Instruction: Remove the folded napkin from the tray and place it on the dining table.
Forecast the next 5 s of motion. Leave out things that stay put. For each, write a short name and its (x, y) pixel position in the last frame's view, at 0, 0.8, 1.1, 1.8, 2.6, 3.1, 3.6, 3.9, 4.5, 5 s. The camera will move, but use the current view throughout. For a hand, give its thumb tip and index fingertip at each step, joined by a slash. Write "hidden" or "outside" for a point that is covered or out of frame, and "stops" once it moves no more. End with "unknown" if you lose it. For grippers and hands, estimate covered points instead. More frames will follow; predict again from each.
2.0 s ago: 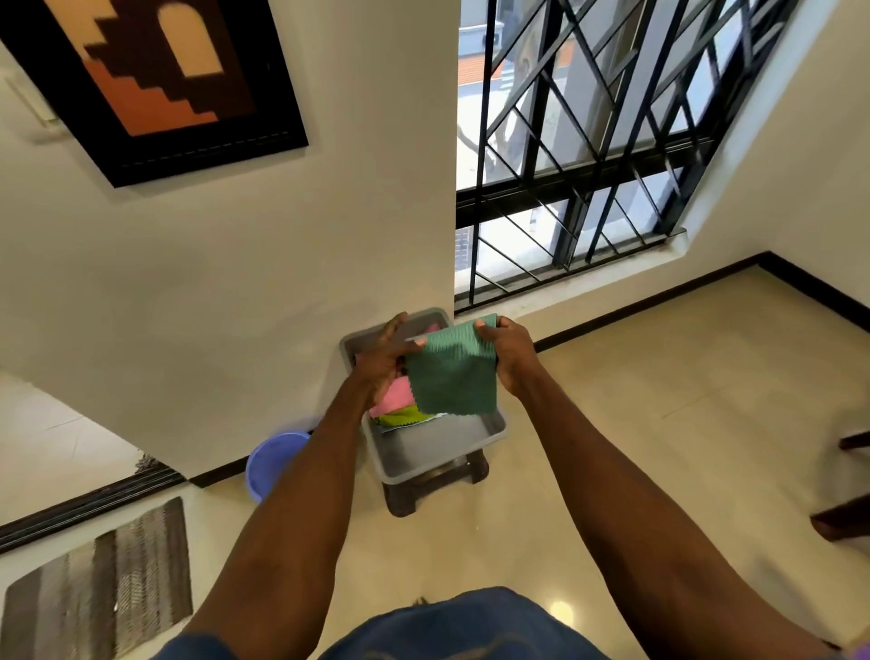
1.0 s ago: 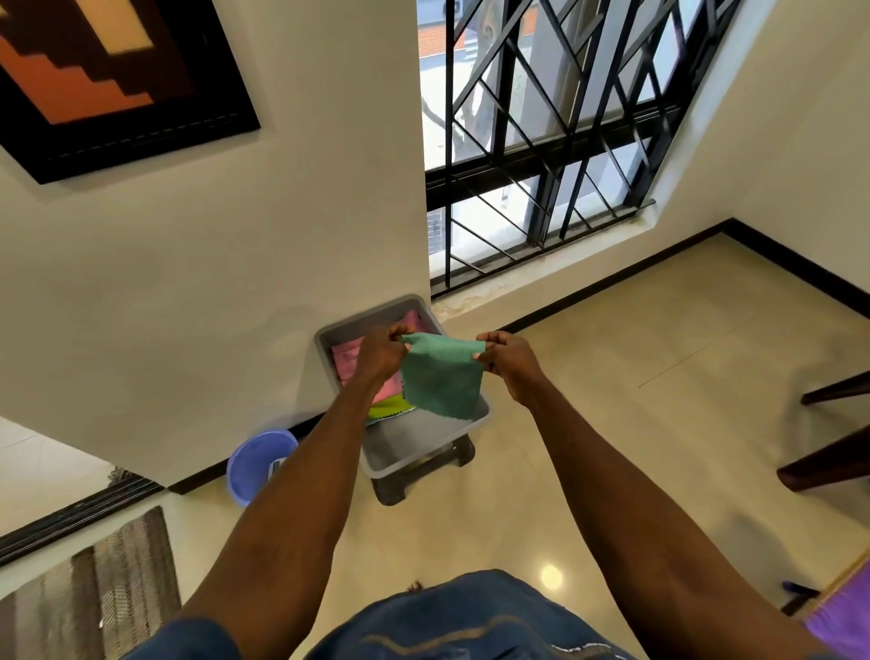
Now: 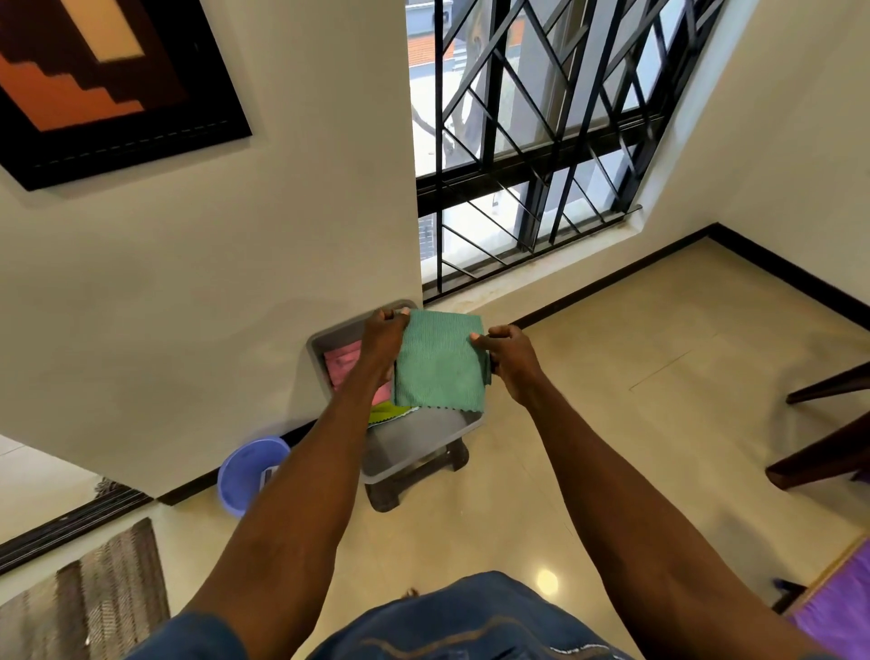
teal green cloth napkin: (440, 359) (441, 353) (439, 339) (437, 352) (451, 365) (501, 382) (632, 494) (813, 630) outside outside
left hand: (408, 310)/(407, 319) (412, 312)/(409, 320) (409, 312)/(407, 314) (404, 308)/(401, 322) (414, 327)/(416, 325) (490, 382)/(491, 362) (609, 469)/(619, 457) (750, 566)/(756, 553) outside outside
right hand: (471, 338)/(486, 335) (474, 338)/(480, 331) (480, 333)/(484, 333) (465, 327)/(468, 327) (477, 328)/(485, 338) (518, 384)/(522, 376) (663, 510)/(663, 503) (838, 652)/(840, 640) outside outside

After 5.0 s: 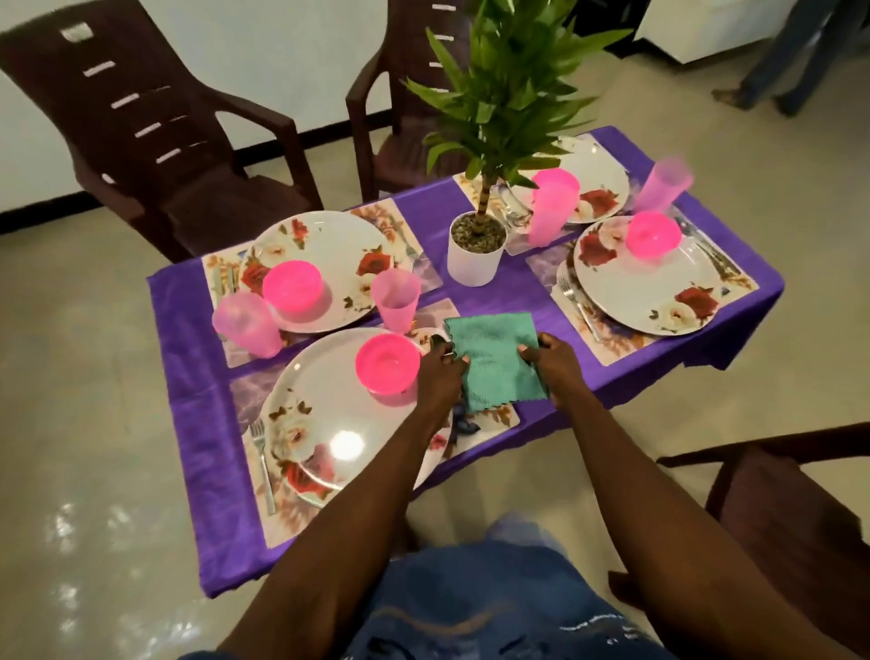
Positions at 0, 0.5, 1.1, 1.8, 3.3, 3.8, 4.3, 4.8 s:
teal green cloth napkin: (495, 359) (516, 312) (513, 303) (506, 308) (512, 331) hidden hidden hidden
left hand: (464, 362)/(463, 350) (479, 331)/(471, 316) (502, 343)/(490, 326) (509, 349)/(489, 326) (388, 554)/(387, 551) outside outside outside
right hand: (519, 351)/(517, 343) (526, 314)/(521, 307) (525, 311)/(513, 298) (520, 325)/(510, 313) (403, 518)/(400, 512) outside outside outside

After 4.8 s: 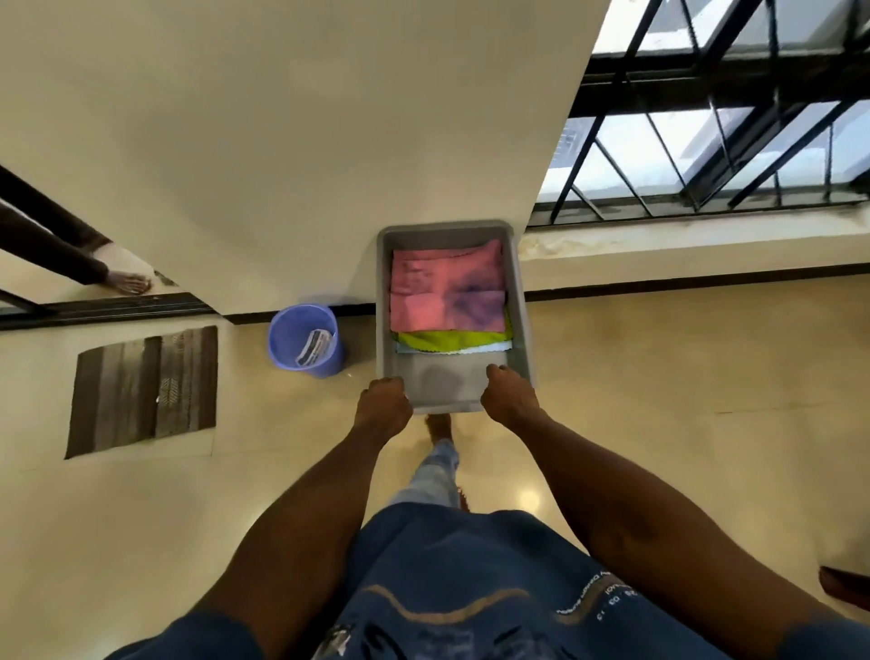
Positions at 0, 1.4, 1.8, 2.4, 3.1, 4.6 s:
pink cloth napkin: (447, 288) (447, 282) (446, 275) (447, 258) (502, 336) (449, 322)
left hand: (399, 401)/(399, 398) (418, 331)/(418, 316) (423, 323)/(421, 311) (458, 270)/(435, 252) (496, 326)/(494, 312) (367, 248)/(389, 275)
right hand: (495, 390)/(494, 382) (485, 330)/(476, 317) (478, 302)/(470, 299) (468, 239)/(459, 244) (486, 283)/(509, 296) (539, 306)/(528, 309)

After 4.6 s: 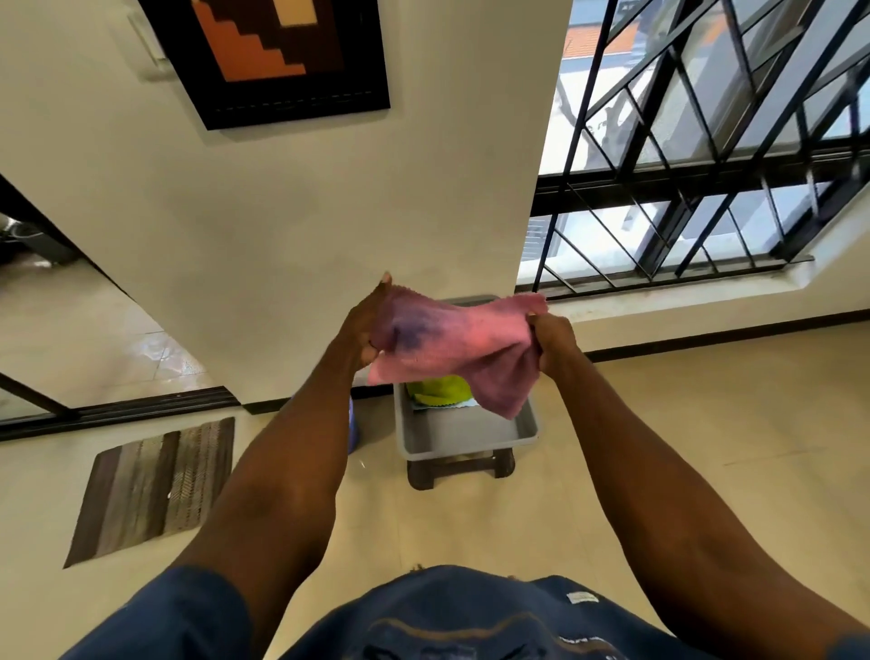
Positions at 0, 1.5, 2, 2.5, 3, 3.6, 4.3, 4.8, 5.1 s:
pink cloth napkin: (459, 346) (445, 388) (447, 356) (456, 368) (473, 399) (467, 409) (436, 358) (429, 361) (458, 349)
left hand: (399, 282)/(414, 304) (377, 364)/(375, 357) (372, 345)/(371, 341) (378, 332)/(376, 340) (397, 374)/(397, 369) (465, 358)/(466, 375) (431, 338)/(436, 335) (403, 343)/(412, 341) (429, 326)/(430, 331)
right hand: (527, 320)/(519, 327) (515, 360)/(514, 356) (517, 332)/(517, 339) (529, 325)/(526, 334) (509, 365)/(512, 362) (464, 391)/(465, 388) (484, 322)/(457, 353) (456, 335)/(453, 328) (446, 336)/(445, 332)

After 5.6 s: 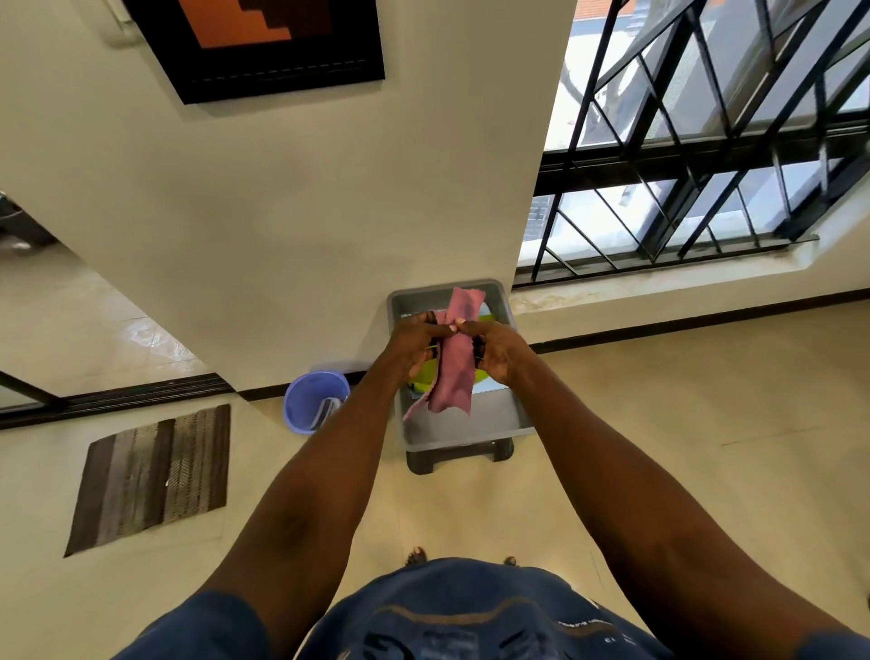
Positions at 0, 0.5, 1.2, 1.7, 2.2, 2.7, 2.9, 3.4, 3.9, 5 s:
pink cloth napkin: (455, 354) (461, 352) (457, 371) (458, 385) (438, 347) (454, 317) (454, 289) (471, 303) (474, 275) (474, 330)
left hand: (457, 334)/(454, 327) (434, 321)/(433, 312) (452, 324)/(455, 324) (453, 329)/(454, 335) (428, 309)/(434, 311) (402, 274)/(407, 279) (402, 254)/(403, 268) (430, 252)/(432, 252) (455, 239)/(461, 223) (439, 327)/(444, 300)
right hand: (454, 329)/(455, 333) (476, 325)/(480, 318) (465, 327)/(458, 322) (463, 337)/(450, 340) (476, 338)/(479, 313) (493, 281)/(488, 279) (490, 260)/(486, 258) (493, 242)/(479, 226) (487, 254)/(499, 248) (503, 323)/(502, 301)

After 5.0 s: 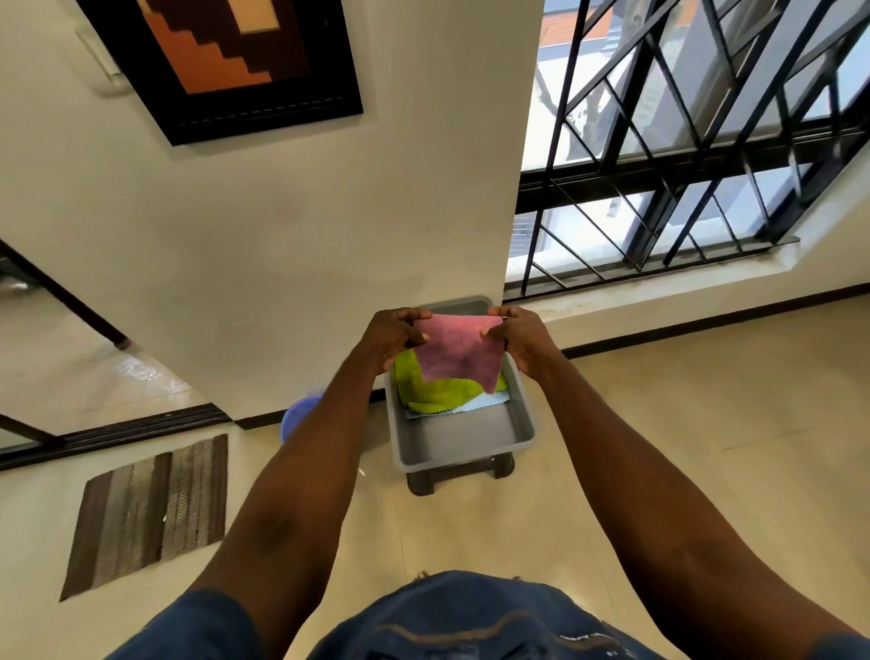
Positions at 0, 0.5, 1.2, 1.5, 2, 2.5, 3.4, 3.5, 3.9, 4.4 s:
pink cloth napkin: (459, 348) (501, 326) (594, 383) (661, 498) outside hidden hidden hidden hidden hidden
left hand: (425, 347)/(429, 320) (469, 308)/(465, 309) (590, 329)/(583, 336) (650, 457)/(646, 458) outside unknown
right hand: (487, 339)/(485, 318) (542, 307)/(540, 313) (628, 388)/(627, 397) (725, 517)/(721, 526) outside unknown

